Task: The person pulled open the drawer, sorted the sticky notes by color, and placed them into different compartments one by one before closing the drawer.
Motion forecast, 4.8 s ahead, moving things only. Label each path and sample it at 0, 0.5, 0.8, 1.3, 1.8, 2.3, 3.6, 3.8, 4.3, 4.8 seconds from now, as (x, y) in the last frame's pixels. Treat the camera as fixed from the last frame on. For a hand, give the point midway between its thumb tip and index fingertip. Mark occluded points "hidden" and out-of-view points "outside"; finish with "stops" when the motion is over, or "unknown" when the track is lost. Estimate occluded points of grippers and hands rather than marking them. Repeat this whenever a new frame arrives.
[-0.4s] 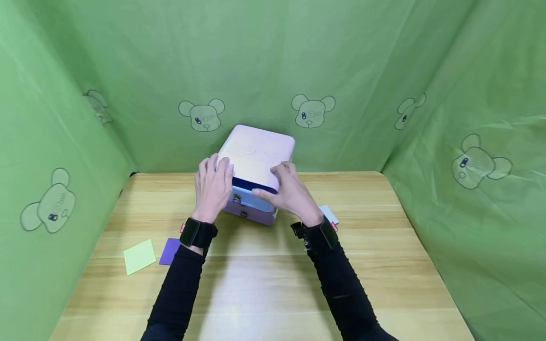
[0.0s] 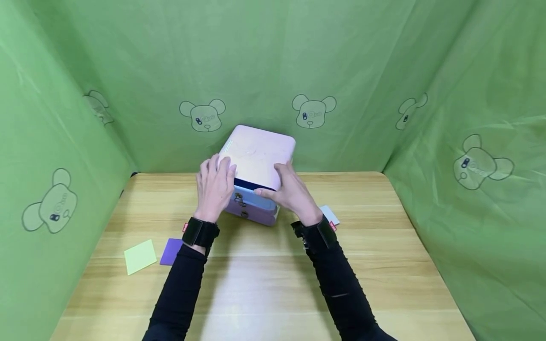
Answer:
left hand: (245, 163) (246, 161) (246, 160) (248, 159) (248, 157) (244, 155) (236, 161) (236, 161) (232, 165) (250, 209)

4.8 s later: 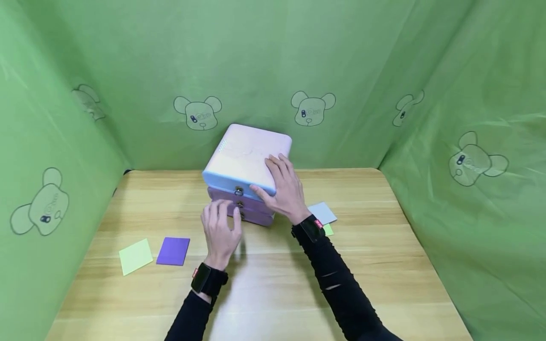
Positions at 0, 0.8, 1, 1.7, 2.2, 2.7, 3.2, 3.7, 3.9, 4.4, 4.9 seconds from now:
purple drawer: (241, 204) (241, 203) (241, 203) (239, 207) (237, 212) (235, 217) (234, 220) stops
left hand: (248, 206) (257, 213) (257, 213) (254, 222) (250, 231) (246, 239) (245, 245) (245, 247) (243, 247) (227, 246) (201, 241)

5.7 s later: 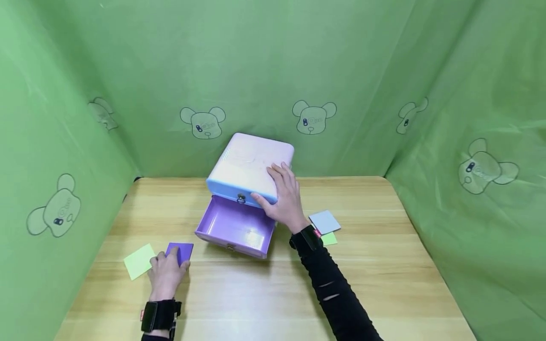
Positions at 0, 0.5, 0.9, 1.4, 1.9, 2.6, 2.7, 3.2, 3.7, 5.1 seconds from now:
purple sticky note pad: (180, 253) (183, 254) (185, 255) (185, 259) (186, 262) (169, 256) (168, 253) (176, 239) (181, 230) (212, 218)
left hand: (197, 252) (199, 255) (201, 254) (195, 253) (193, 254) (174, 252) (172, 251) (180, 238) (187, 230) (218, 219)

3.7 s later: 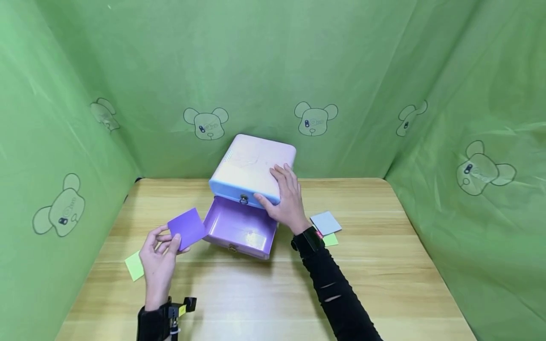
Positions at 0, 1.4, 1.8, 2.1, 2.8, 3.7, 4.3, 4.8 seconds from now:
purple sticky note pad: (187, 229) (218, 218) (223, 218) (228, 219) (233, 219) (235, 224) stops
left hand: (190, 230) (221, 219) (227, 216) (232, 216) (238, 213) (242, 215) stops

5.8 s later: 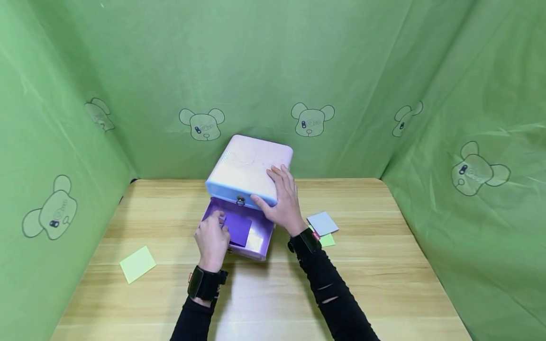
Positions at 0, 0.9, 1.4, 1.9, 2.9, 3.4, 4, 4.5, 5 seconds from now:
left hand: (239, 219) (240, 220) (241, 220) (241, 219) (246, 200) (250, 198) (249, 199) (248, 196) (249, 194)

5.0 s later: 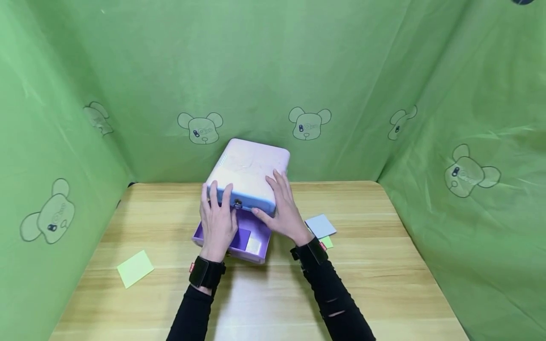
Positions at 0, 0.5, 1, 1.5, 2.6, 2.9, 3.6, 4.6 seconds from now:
purple sticky note pad with grey backing: (321, 226) (321, 226) (321, 226) (317, 222) (315, 224) (314, 221) (324, 215) (332, 214)
right hand: (274, 193) (283, 202) (299, 213) (320, 222) (332, 223) (330, 221) (341, 217) (349, 212)

